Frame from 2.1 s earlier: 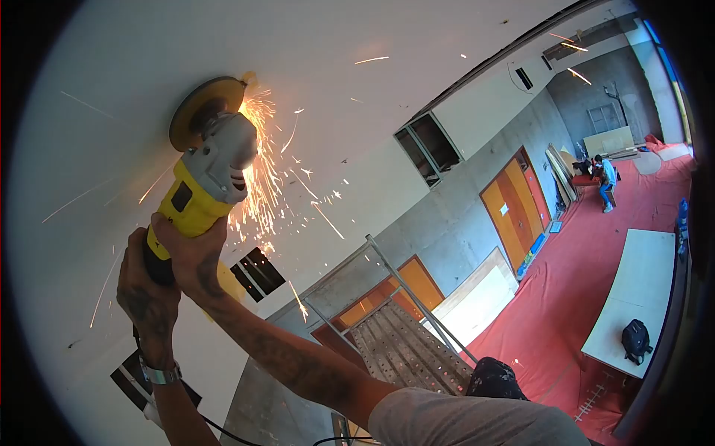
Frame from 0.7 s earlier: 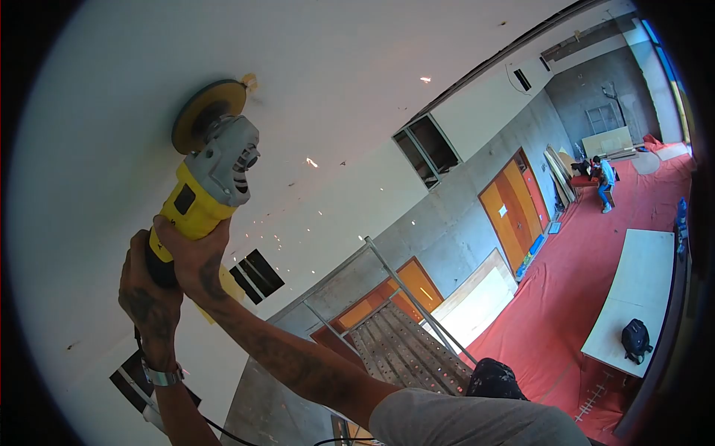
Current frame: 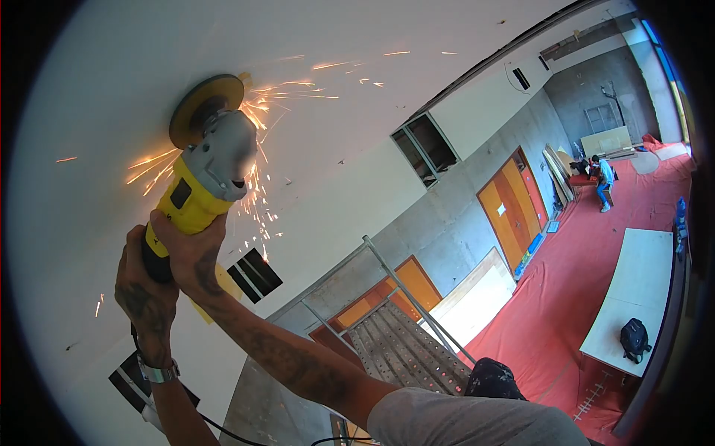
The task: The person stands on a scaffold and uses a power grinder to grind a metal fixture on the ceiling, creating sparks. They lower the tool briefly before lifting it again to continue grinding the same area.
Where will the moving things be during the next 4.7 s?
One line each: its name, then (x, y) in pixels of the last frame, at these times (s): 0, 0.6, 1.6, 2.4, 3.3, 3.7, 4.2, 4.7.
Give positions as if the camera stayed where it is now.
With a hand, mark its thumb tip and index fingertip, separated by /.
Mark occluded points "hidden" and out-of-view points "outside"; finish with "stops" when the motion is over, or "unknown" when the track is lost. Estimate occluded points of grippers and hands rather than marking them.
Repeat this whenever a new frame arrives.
yellow and gray angle grinder: (202, 182) (203, 183) (198, 192) (200, 184) (198, 188) (199, 189) (196, 185) (199, 199)
right hand: (157, 211)/(185, 191) (160, 211)/(187, 193) (156, 221)/(185, 199) (155, 214)/(184, 191) (163, 213)/(195, 186) (164, 214)/(195, 185) (166, 209)/(197, 182) (171, 225)/(199, 195)

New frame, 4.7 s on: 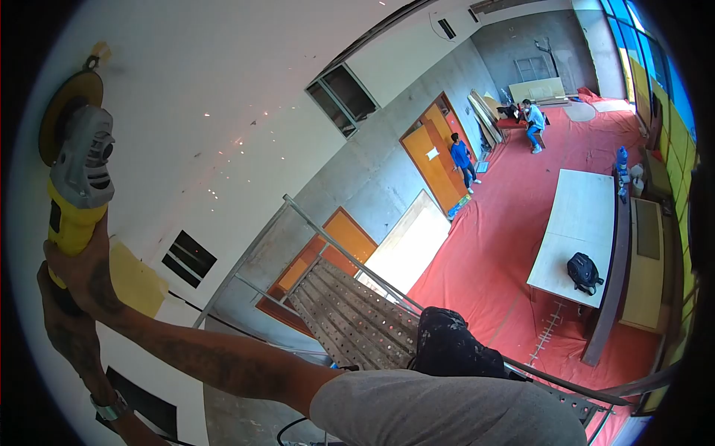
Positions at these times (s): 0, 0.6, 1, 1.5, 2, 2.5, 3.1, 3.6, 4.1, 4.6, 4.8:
yellow and gray angle grinder: (77, 201) (209, 270) (338, 318) (375, 342) (370, 344) (355, 335) (274, 299) (123, 237) (107, 185) (116, 165) (111, 164)
left hand: (79, 278)/(47, 255) (213, 331)/(172, 314) (341, 366)/(320, 359) (378, 381)/(358, 377) (380, 385)/(354, 378) (367, 372)/(338, 369) (285, 343)/(252, 335) (127, 300)/(89, 283) (105, 259)/(71, 240) (112, 242)/(77, 219) (106, 239)/(74, 217)
right hand: (55, 241)/(76, 196) (183, 305)/(201, 271) (331, 326)/(332, 326) (360, 358)/(369, 351) (356, 364)/(365, 353) (341, 356)/(350, 342) (251, 323)/(270, 298) (95, 271)/(120, 236) (70, 218)/(104, 185) unknown

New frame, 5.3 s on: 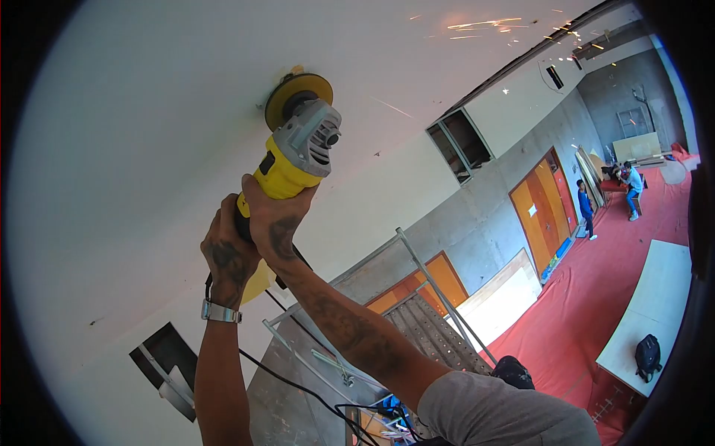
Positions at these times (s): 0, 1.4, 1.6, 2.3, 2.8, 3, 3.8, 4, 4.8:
yellow and gray angle grinder: (292, 164) (242, 172) (239, 170) (243, 154) (226, 161) (237, 170) (243, 175) stops
left hand: (268, 223)/(238, 196) (225, 230)/(188, 207) (221, 226)/(184, 202) (227, 214)/(191, 192) (202, 225)/(174, 199) (208, 228)/(182, 202) (216, 228)/(184, 207) stops
right hand: (248, 178)/(289, 162) (200, 191)/(241, 166) (198, 185)/(240, 162) (232, 187)/(260, 165) (225, 197)/(251, 175) (196, 191)/(224, 171) (201, 193)/(230, 173) stops

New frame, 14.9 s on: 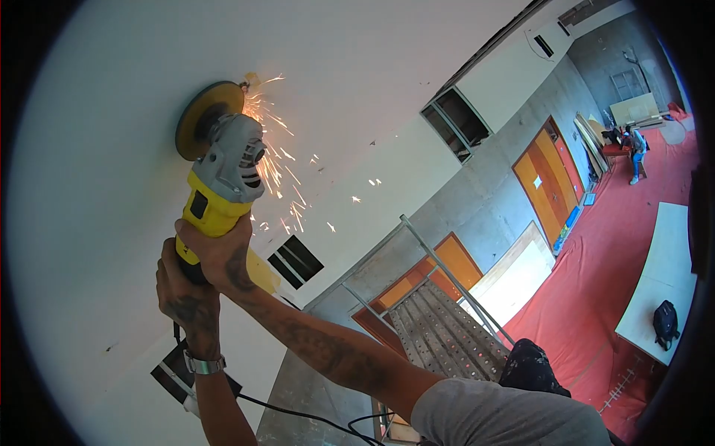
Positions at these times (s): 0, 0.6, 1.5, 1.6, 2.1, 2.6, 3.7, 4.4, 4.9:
yellow and gray angle grinder: (219, 191) (216, 188) (218, 192) (218, 189) (226, 189) (227, 191) (229, 192) (234, 186) (229, 189)
left hand: (215, 251)/(173, 237) (211, 249)/(169, 235) (215, 248)/(174, 235) (215, 248)/(175, 234) (218, 249)/(177, 233) (222, 250)/(180, 235) (226, 252)/(186, 238) (230, 243)/(191, 230) (225, 247)/(186, 232)
right hand: (180, 222)/(206, 194) (176, 220)/(203, 191) (181, 220)/(211, 190) (181, 220)/(210, 190) (185, 217)/(211, 191) (188, 218)/(214, 191) (192, 221)/(220, 195) (197, 213)/(226, 186) (193, 215)/(223, 188)

